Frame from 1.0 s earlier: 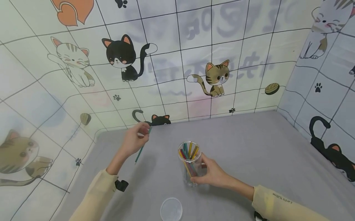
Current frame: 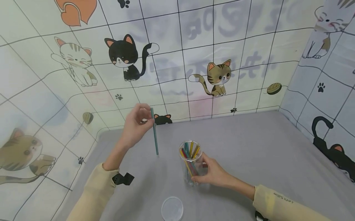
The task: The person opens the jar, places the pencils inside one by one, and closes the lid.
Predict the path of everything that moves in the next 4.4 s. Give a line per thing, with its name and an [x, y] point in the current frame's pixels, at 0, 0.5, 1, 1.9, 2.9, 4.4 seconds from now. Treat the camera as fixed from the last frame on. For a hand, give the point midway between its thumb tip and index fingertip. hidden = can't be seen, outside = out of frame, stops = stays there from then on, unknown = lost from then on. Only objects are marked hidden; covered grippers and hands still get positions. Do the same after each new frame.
teal pencil: [155, 132] [159, 127] [164, 124] [189, 139] hidden hidden
left hand: [154, 116] [155, 110] [156, 107] [185, 127] [167, 144] [178, 194]

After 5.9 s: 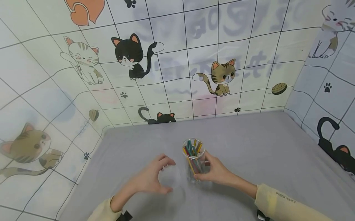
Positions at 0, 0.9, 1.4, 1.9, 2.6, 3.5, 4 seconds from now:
round clear plastic lid: [170, 177] [172, 151] [188, 146] [193, 148] stops
left hand: [176, 178] [179, 151] [193, 145] [198, 148] stops

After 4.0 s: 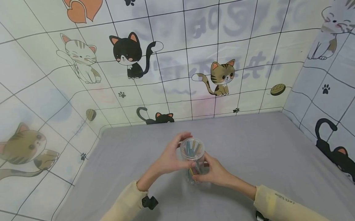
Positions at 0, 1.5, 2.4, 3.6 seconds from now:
left hand: [195, 148] [195, 147] [197, 150] [180, 148]
right hand: [195, 165] [195, 165] [195, 165] [202, 162]

